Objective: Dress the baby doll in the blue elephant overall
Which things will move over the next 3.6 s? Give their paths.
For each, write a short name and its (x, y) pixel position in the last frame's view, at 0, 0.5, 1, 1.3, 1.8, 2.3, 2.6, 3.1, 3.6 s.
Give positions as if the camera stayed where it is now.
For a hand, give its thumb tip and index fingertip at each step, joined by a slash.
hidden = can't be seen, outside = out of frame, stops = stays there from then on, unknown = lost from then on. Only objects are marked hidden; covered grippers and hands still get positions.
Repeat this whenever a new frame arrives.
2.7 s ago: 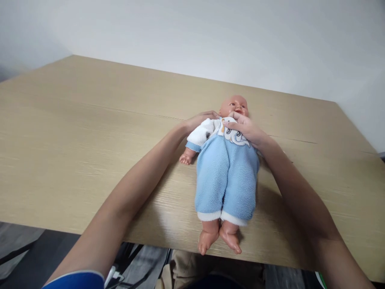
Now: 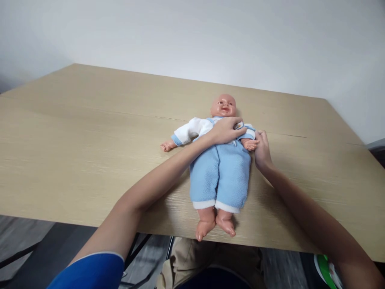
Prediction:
left hand: (246, 129)/(236, 130) (241, 123)/(234, 125) (237, 125)/(238, 121) (239, 127)/(240, 122) (240, 126)/(239, 120) (213, 135)/(210, 130) (203, 139)/(199, 142) (201, 137)/(199, 141) (238, 136)/(238, 131)

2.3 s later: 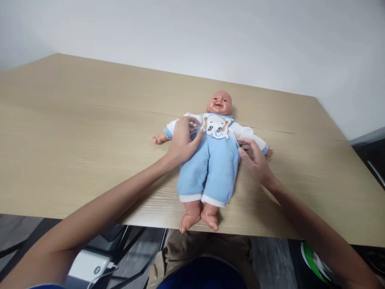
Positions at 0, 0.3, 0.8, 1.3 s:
left hand: (203, 130)/(200, 125) (193, 134)/(190, 137) (192, 133)/(189, 137) (227, 131)/(227, 126)
right hand: (238, 148)/(237, 143) (232, 143)/(238, 151) (240, 143)/(244, 138) (252, 152)/(260, 135)

